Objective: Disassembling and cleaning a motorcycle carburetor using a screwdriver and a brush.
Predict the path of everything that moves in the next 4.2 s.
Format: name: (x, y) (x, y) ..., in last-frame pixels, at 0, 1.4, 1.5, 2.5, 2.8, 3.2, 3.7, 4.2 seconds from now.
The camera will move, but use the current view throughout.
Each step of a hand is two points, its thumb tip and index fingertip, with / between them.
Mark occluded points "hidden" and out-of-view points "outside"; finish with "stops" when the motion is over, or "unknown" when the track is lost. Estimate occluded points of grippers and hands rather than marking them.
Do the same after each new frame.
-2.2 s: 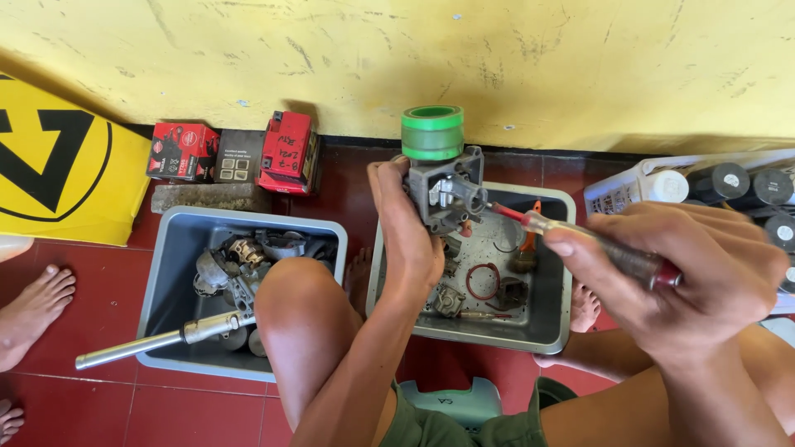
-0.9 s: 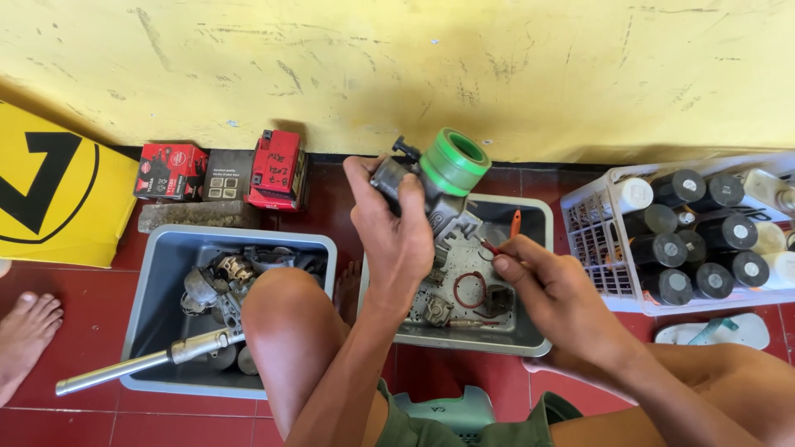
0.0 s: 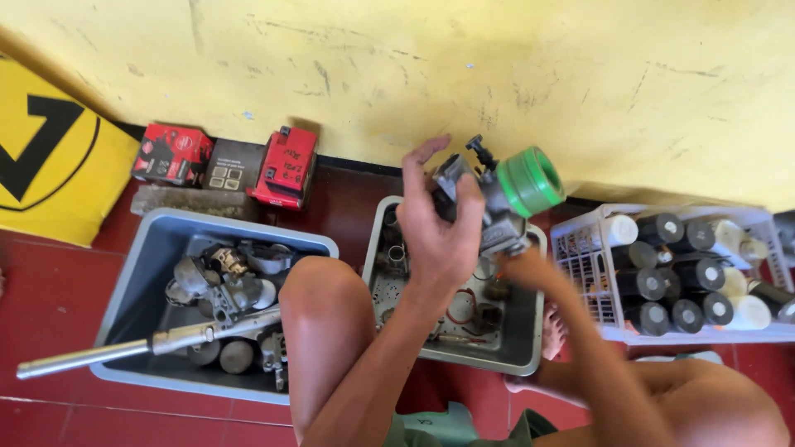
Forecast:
metal carburetor with green intake sleeve: (492, 201) (483, 182) (478, 182) (507, 191) (526, 201) (507, 179) (563, 223) (624, 252)
paintbrush with orange handle: (524, 253) (524, 253) (524, 253) (555, 266) (742, 268) (714, 286) (641, 230) (678, 191)
left hand: (468, 176)/(450, 138) (450, 154)/(480, 168) (443, 154)/(475, 166) (462, 181)/(477, 155) (502, 204)/(506, 160) (550, 247)/(493, 158) (613, 279)/(529, 173) (639, 308)/(562, 169)
right hand: (503, 262)/(501, 262) (454, 303)/(457, 300) (471, 285)/(487, 272) (541, 263)/(553, 268) (743, 248)/(762, 242) (672, 281)/(678, 271) (634, 230)/(632, 193) (667, 241)/(643, 208)

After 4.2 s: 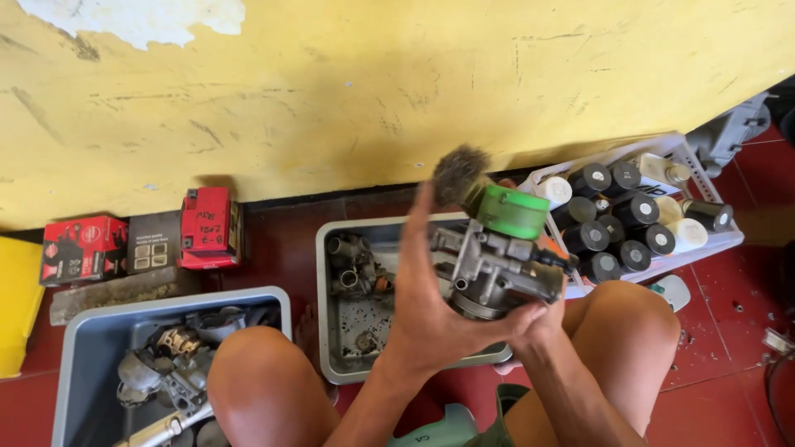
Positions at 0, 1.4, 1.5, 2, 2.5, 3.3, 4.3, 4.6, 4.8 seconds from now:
metal carburetor with green intake sleeve: (502, 255) (402, 216) (402, 217) (436, 235) (429, 229) (384, 235) (403, 222) (400, 226) (408, 224)
paintbrush with orange handle: (497, 205) (550, 278) (567, 272) (617, 278) (588, 287) (535, 282) (518, 297) (606, 254) (599, 280)
left hand: (532, 306)/(422, 188) (423, 244)/(379, 204) (427, 247)/(380, 202) (458, 265)/(409, 208) (461, 279)/(397, 214) (349, 228)/(404, 210) (372, 222)/(407, 208) (363, 222)/(413, 217) (373, 220)/(424, 216)
right hand: (555, 221)/(528, 192) (535, 264)/(534, 260) (554, 256)/(554, 255) (575, 263)/(581, 256) (575, 276)/(576, 273) (519, 268)/(510, 260) (520, 290)/(510, 270) (616, 263)/(618, 249) (594, 305)/(585, 274)

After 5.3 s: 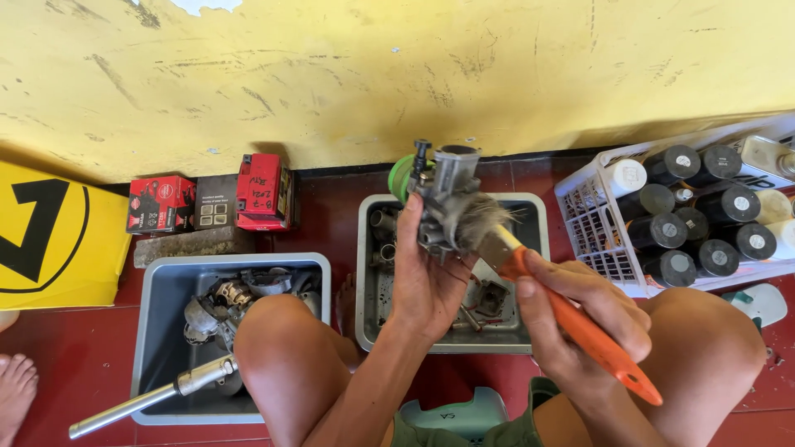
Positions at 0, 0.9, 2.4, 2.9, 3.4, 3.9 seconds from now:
metal carburetor with green intake sleeve: (442, 199) (452, 203) (469, 214) (491, 228) (392, 191) (440, 203)
paintbrush with orange handle: (553, 298) (560, 299) (531, 287) (526, 267) (565, 264) (660, 271)
left hand: (412, 200)/(456, 191) (442, 205)/(444, 191) (458, 228)/(452, 196) (473, 232)/(469, 211) (360, 190)/(402, 183) (410, 198)/(444, 186)
right hand: (526, 279)/(537, 275) (530, 285)/(515, 276) (573, 258)/(561, 268) (585, 240)/(575, 238) (584, 309)/(569, 281) (599, 238)/(634, 248)

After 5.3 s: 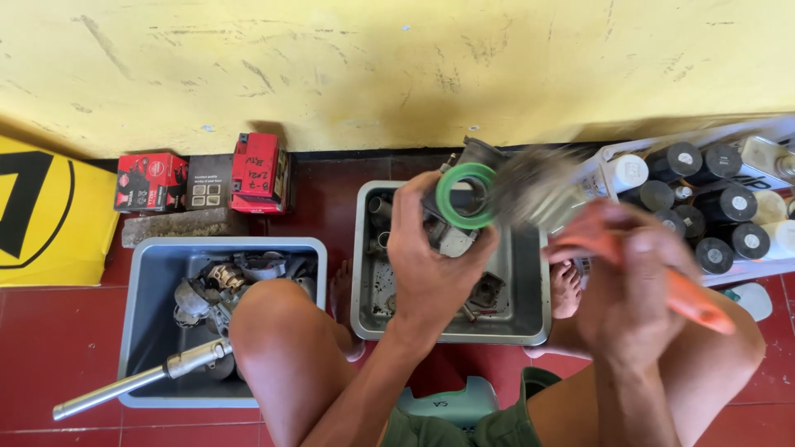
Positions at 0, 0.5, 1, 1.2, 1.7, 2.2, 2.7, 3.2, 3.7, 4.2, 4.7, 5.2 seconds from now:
metal carburetor with green intake sleeve: (466, 196) (480, 203) (466, 201) (469, 209) (434, 183) (440, 185) (455, 205) (461, 201) (460, 199) (452, 194) (445, 212) (418, 205)
paintbrush with orange handle: (609, 242) (621, 268) (582, 258) (604, 260) (553, 250) (561, 245) (557, 249) (554, 259) (590, 255) (596, 270) (585, 234) (541, 280)
left hand: (499, 219)/(448, 182) (494, 227)/(459, 184) (495, 230)/(463, 183) (499, 230)/(472, 192) (431, 186)/(449, 184) (415, 183)/(426, 166) (432, 190)/(443, 179) (438, 192)/(442, 175) (446, 193)/(442, 170) (417, 192)/(430, 174) (421, 188)/(449, 188) (389, 180)/(439, 175)
right hand: (639, 246)/(596, 225) (617, 281)/(610, 270) (586, 262)/(565, 249) (608, 257)/(586, 236) (566, 246)/(536, 233) (568, 240)/(545, 217) (566, 245)/(538, 237) (567, 259)/(535, 244) (604, 254)/(564, 232) (604, 247)/(575, 235) (610, 250)/(578, 216) (540, 274)/(518, 251)

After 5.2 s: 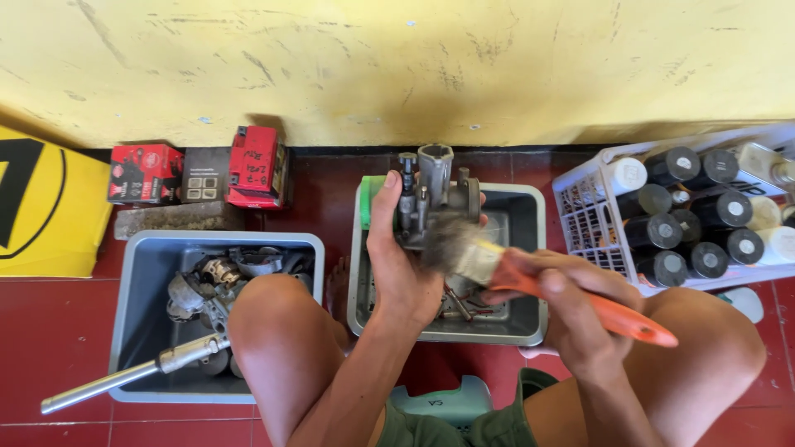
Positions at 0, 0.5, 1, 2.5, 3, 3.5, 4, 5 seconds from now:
metal carburetor with green intake sleeve: (425, 202) (427, 205) (477, 268) (475, 254) (504, 281) (507, 274) (508, 274) (480, 255)
paintbrush with orange handle: (547, 282) (552, 267) (731, 266) (663, 292) (669, 284) (689, 274) (693, 286) (665, 277)
left hand: (396, 176)/(446, 173) (403, 184)/(432, 178) (452, 268)/(506, 233) (471, 245)/(500, 221) (544, 301)/(518, 238) (548, 299)/(495, 223) (549, 291)/(503, 224) (534, 277)/(480, 210)
right hand: (546, 275)/(524, 252) (560, 280)/(551, 244) (767, 294)/(756, 249) (661, 300)/(672, 279) (633, 273)/(653, 262) (644, 264)/(672, 262) (655, 270)/(673, 266) (635, 264)/(652, 261)

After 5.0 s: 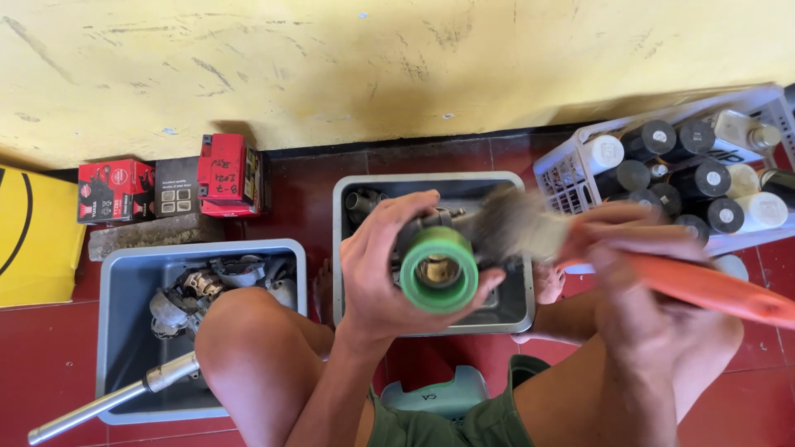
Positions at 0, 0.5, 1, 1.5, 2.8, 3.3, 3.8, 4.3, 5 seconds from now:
metal carburetor with green intake sleeve: (437, 255) (395, 210) (384, 186) (388, 197) (377, 200) (375, 202) (373, 186) (384, 194) (385, 203)
paintbrush with orange handle: (627, 261) (548, 278) (579, 226) (474, 267) (539, 243) (462, 302) (458, 298) (529, 265) (551, 253)
left hand: (494, 273)/(434, 208) (350, 180)/(389, 183) (362, 186)/(382, 170) (359, 187)/(409, 185) (334, 191)/(376, 184) (330, 193)/(374, 184) (329, 188)/(374, 179) (347, 206)/(416, 181) (360, 226)/(431, 206)
right hand: (598, 250)/(614, 246) (512, 273)/(511, 251) (568, 225)/(575, 207) (460, 262)/(465, 247) (523, 215)/(536, 223) (440, 266)/(445, 267) (425, 283)/(429, 280) (518, 269)/(520, 263) (524, 250)/(532, 248)

